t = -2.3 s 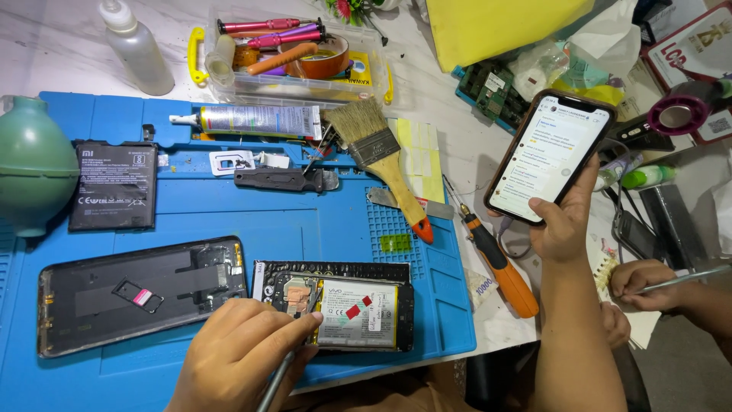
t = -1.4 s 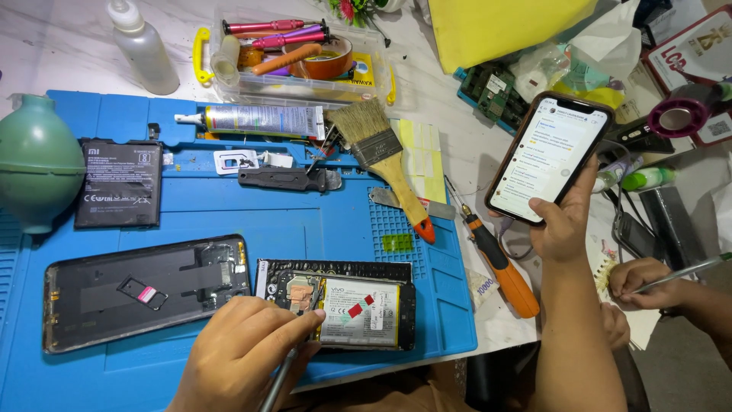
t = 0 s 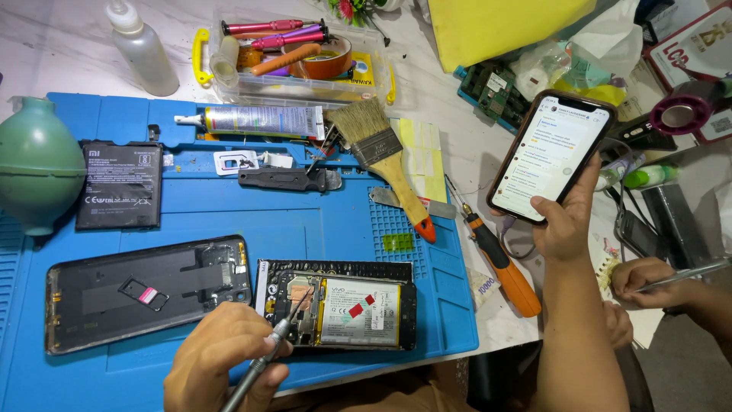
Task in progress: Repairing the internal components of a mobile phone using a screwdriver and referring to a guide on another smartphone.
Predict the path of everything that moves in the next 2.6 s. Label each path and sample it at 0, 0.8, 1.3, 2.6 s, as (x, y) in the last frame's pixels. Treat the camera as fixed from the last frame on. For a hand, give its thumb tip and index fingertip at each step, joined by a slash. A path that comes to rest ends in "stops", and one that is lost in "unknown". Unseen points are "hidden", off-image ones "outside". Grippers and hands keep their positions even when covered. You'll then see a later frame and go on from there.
left hand: (284, 362)/(271, 343) (277, 382)/(277, 355) (282, 375)/(280, 350) (284, 370)/(280, 349)

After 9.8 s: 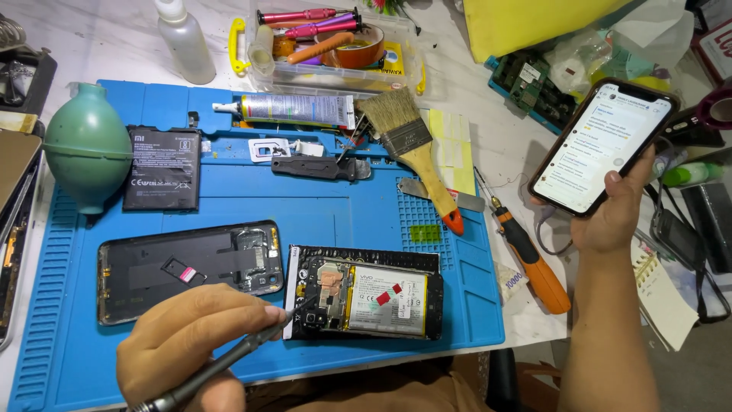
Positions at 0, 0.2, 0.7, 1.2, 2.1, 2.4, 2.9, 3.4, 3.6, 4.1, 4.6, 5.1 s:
gray precision screwdriver: (226, 359) (233, 349) (231, 323) (230, 340) (233, 348) (233, 349) (235, 348) (234, 348) (233, 347) (241, 351) (215, 375) (197, 391)
left hand: (235, 389)/(274, 311) (273, 355)/(280, 306) (254, 313)/(266, 316) (237, 354)/(243, 327) (237, 362)/(245, 329) (240, 362)/(247, 329) (240, 362)/(248, 329) (238, 364)/(246, 331) (241, 358)/(248, 331) (282, 344)/(266, 311) (255, 390)/(256, 338) (240, 386)/(244, 365)
right hand: (610, 176)/(640, 134) (611, 174)/(640, 131) (610, 175)/(643, 133) (610, 175)/(642, 130) (591, 182)/(640, 132) (593, 178)/(643, 136) (589, 181)/(644, 133) (585, 187)/(641, 135) stops

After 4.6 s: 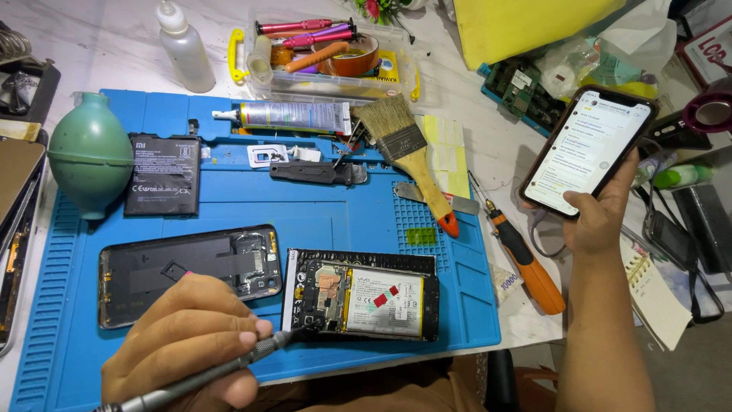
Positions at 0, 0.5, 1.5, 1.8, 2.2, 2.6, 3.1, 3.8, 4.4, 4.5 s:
gray precision screwdriver: (217, 371) (200, 386) (200, 386) (200, 386) (198, 385) (212, 369) (245, 350) (245, 354) (243, 362) (236, 367)
left hand: (256, 385)/(257, 335) (242, 380)/(245, 362) (238, 387)/(245, 363) (239, 388)/(246, 362) (240, 395)/(249, 360) (256, 374)/(261, 340) (277, 342)/(277, 322) (276, 351)/(277, 329) (279, 356)/(275, 331) (278, 364)/(271, 334)
right hand: (575, 190)/(627, 138) (575, 191)/(627, 141) (576, 188)/(626, 139) (573, 189)/(626, 139) (573, 189)/(625, 141) (574, 190)/(628, 142) (590, 179)/(627, 137) (608, 174)/(625, 130) stops

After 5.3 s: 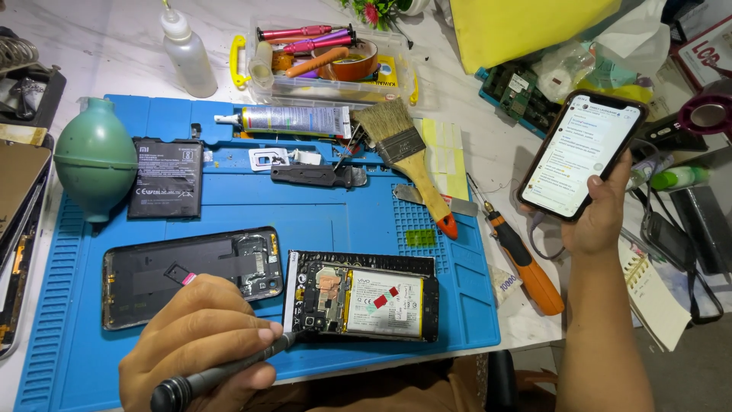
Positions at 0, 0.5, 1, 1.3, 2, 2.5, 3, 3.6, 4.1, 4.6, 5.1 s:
gray precision screwdriver: (236, 365) (236, 364) (236, 364) (236, 363) (236, 364) (236, 364) (236, 365) (236, 357) (318, 312) (351, 309) (353, 309)
left hand: (277, 364)/(271, 334) (275, 362)/(273, 332) (275, 362)/(273, 332) (277, 362)/(271, 332) (278, 357)/(271, 332) (276, 357)/(273, 332) (275, 358)/(273, 332) (269, 350)/(275, 326) (323, 342)/(330, 318) (373, 335)/(359, 340) (364, 330)/(376, 308)
right hand: (591, 178)/(617, 137) (590, 178)/(619, 139) (587, 176)/(613, 136) (583, 180)/(611, 138) (568, 182)/(614, 141) (580, 181)/(613, 139) (575, 186)/(616, 140) (566, 190)/(615, 142) (564, 188)/(610, 139) (567, 186)/(613, 140) (580, 180)/(612, 139)

